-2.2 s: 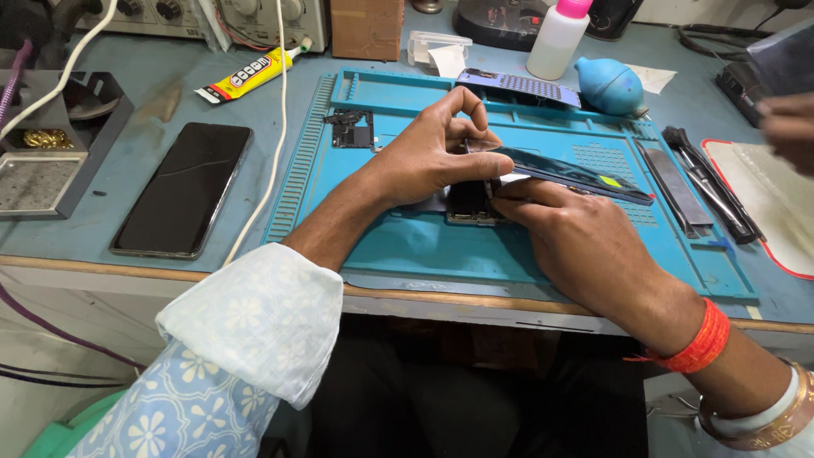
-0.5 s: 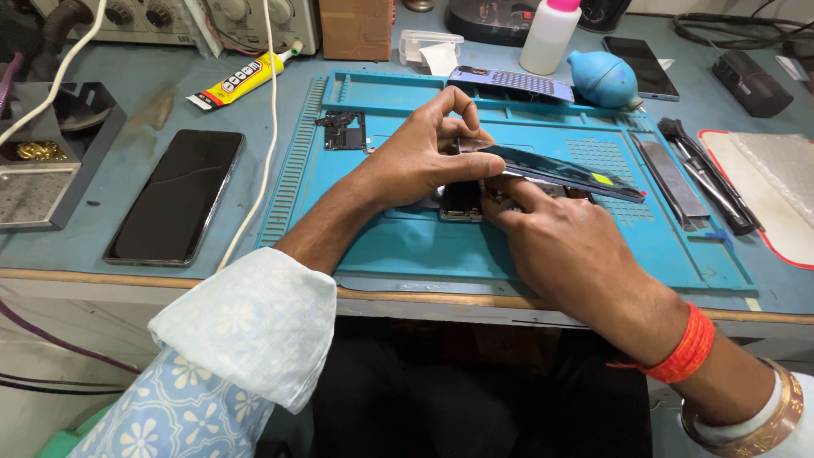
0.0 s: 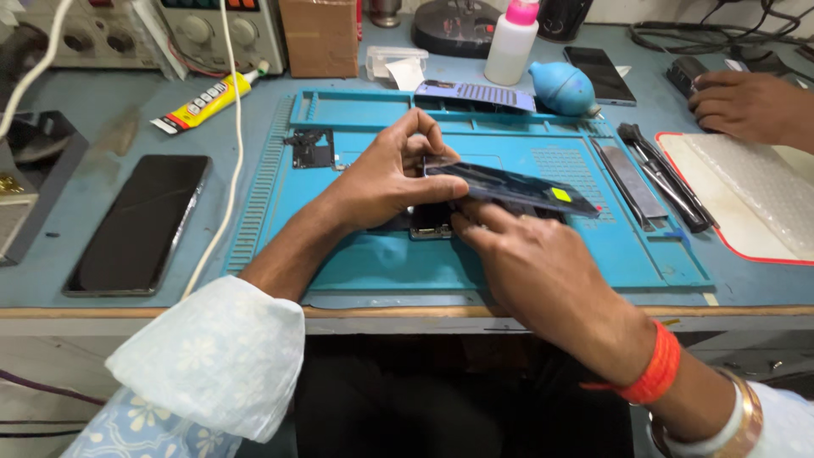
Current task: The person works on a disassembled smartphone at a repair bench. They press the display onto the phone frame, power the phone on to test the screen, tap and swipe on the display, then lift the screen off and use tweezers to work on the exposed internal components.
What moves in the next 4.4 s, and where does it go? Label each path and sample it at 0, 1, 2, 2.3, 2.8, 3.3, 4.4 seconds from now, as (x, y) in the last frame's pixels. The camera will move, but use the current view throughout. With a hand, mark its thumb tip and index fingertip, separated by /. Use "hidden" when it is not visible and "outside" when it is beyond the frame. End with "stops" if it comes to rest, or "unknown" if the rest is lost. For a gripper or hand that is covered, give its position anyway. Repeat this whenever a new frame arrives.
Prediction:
smartphone display panel with yellow sticker: (511, 190) (491, 178) (489, 184) (489, 184) (488, 183) (490, 183) (499, 206)
opened smartphone frame with exposed battery: (434, 220) (455, 219) (454, 220) (454, 219) (454, 220) (456, 221) (439, 222)
left hand: (462, 189)/(443, 150) (452, 210)/(420, 115) (450, 259)/(434, 214) (448, 259)/(435, 216) (453, 258)/(428, 217) (453, 257)/(447, 208) (431, 254)/(427, 194)
right hand: (496, 262)/(460, 222) (521, 224)/(497, 156) (509, 234)/(497, 165) (509, 234)/(495, 165) (509, 233)/(498, 162) (510, 234)/(501, 161) (519, 251)/(498, 185)

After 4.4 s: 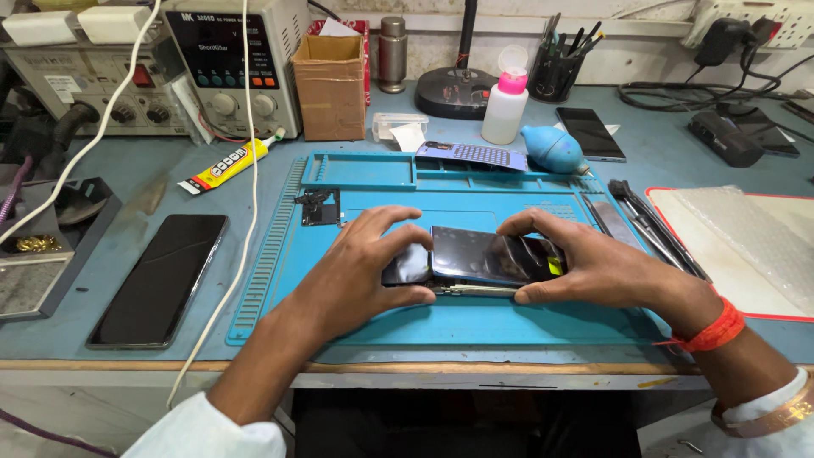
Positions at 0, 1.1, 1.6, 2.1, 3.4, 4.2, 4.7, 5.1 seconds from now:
left hand: (431, 303)/(426, 246) (464, 330)/(433, 277) (456, 329)/(433, 279) stops
right hand: (518, 301)/(496, 235) (467, 304)/(499, 310) (455, 299)/(485, 311) stops

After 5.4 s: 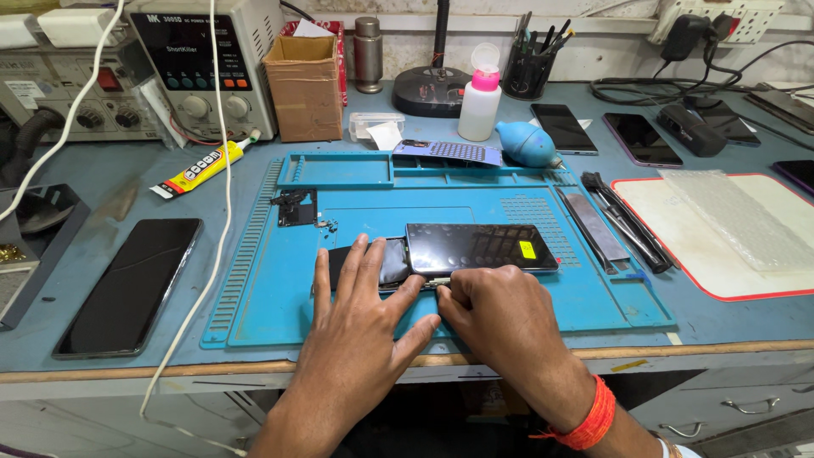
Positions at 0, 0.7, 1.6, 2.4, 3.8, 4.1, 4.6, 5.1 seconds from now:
opened smartphone frame with exposed battery: (412, 265) (412, 265) (412, 265) (399, 260) (400, 257) (399, 263) stops
left hand: (434, 322)/(417, 276) (435, 321)/(417, 276) (432, 320)/(405, 209) (407, 309)/(427, 218) (420, 322)/(425, 215) (415, 331)/(418, 222) (411, 327)/(406, 241) (411, 327)/(406, 242)
right hand: (437, 291)/(462, 307) (437, 291)/(462, 308) (549, 302)/(532, 203) (532, 306)/(518, 213) (545, 325)/(538, 232) (548, 332)/(542, 240) (547, 324)/(538, 233) (541, 321)/(534, 229)

